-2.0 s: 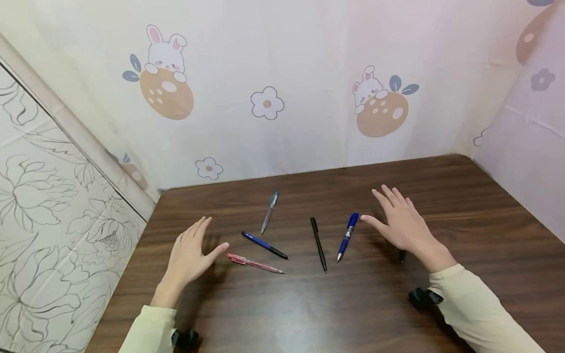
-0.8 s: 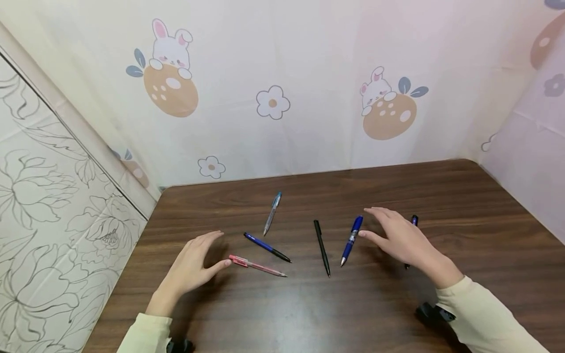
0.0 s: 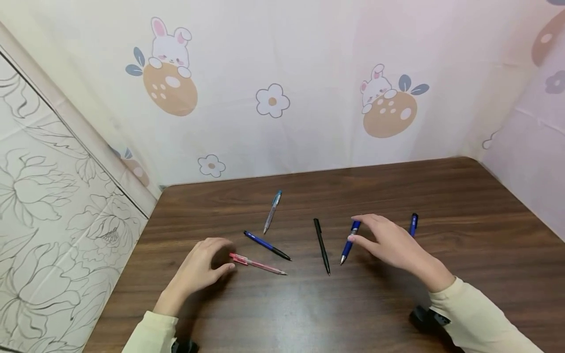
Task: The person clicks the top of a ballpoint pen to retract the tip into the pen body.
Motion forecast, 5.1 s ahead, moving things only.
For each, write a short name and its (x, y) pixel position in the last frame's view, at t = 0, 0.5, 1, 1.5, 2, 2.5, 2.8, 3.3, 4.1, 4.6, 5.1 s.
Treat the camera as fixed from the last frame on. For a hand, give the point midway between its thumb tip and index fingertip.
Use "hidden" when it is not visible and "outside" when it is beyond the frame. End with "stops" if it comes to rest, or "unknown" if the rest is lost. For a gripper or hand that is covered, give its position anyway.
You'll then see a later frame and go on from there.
pink translucent pen: (258, 265) (258, 265) (258, 265) (258, 264) (257, 263) (258, 257) (257, 257) (259, 253) (270, 254) (278, 254) (284, 256)
left hand: (241, 256) (243, 258) (246, 259) (246, 260) (244, 262) (246, 253) (245, 252) (249, 242) (264, 238) (272, 236) (277, 236)
right hand: (360, 229) (354, 233) (347, 235) (336, 239) (328, 246) (320, 251) (316, 253) (308, 255) (301, 257) (299, 260) (298, 265)

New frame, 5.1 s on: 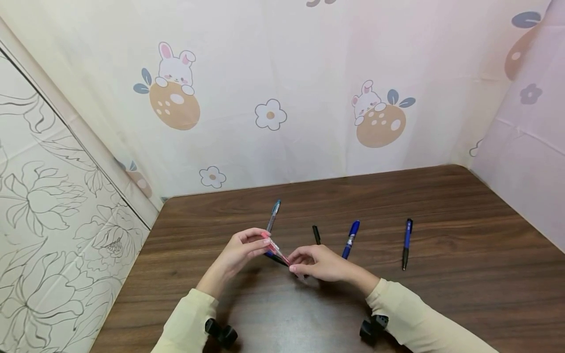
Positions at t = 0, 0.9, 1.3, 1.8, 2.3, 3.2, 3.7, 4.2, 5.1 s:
left hand: (277, 240) (282, 237) (283, 231) (282, 228) (285, 228) (287, 223) (291, 225) stops

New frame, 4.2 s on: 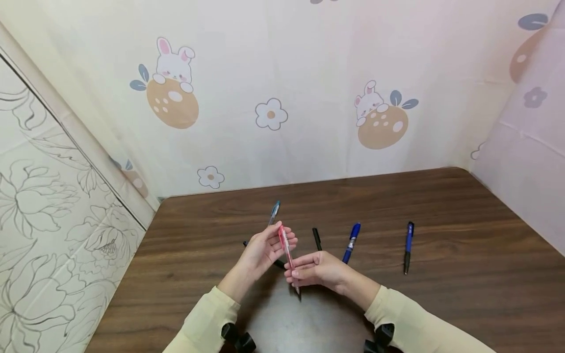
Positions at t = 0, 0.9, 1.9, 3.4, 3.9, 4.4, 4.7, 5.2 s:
pink translucent pen: (290, 262) (290, 263) (288, 266) (287, 267) (289, 269) (287, 269) (283, 269) (270, 271)
left hand: (292, 228) (292, 229) (293, 232) (291, 234) (293, 243) (290, 247) (285, 248) (271, 247)
right hand: (297, 273) (297, 276) (295, 280) (295, 283) stops

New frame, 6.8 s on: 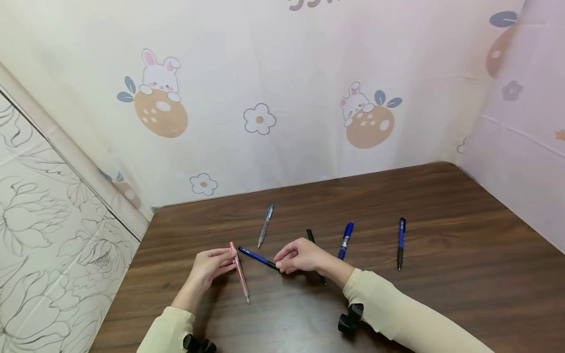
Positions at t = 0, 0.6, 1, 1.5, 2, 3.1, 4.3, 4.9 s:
pink translucent pen: (240, 272) (242, 271) (242, 274) (246, 278) (244, 280) (237, 277) (233, 276) (232, 280)
blue pen with black grip: (261, 259) (264, 258) (265, 261) (269, 263) (268, 266) (265, 259) (268, 257) (275, 267)

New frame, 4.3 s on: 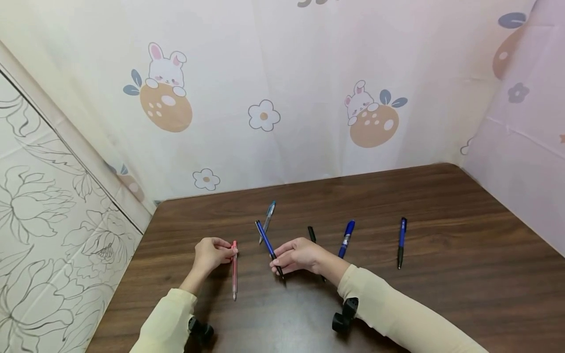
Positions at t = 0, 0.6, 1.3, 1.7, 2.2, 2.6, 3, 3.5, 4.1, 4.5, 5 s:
pink translucent pen: (235, 270) (233, 273) (229, 285) stops
blue pen with black grip: (270, 251) (276, 258) (277, 263) (276, 265) (275, 267) (274, 265) stops
left hand: (242, 251) (240, 249) (253, 239) (259, 237) (267, 234) (273, 229) (279, 226) stops
right hand: (281, 262) (285, 268) (285, 274) stops

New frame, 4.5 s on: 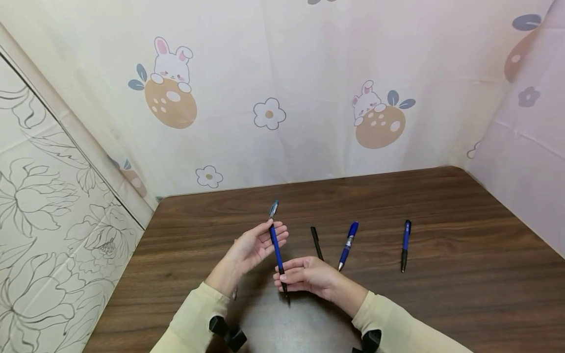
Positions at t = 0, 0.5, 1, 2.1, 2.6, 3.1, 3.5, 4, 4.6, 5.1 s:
left hand: (286, 223) (285, 224) (285, 225) (287, 227) (288, 227) (289, 226) (288, 225) (286, 224) (281, 229) (276, 232)

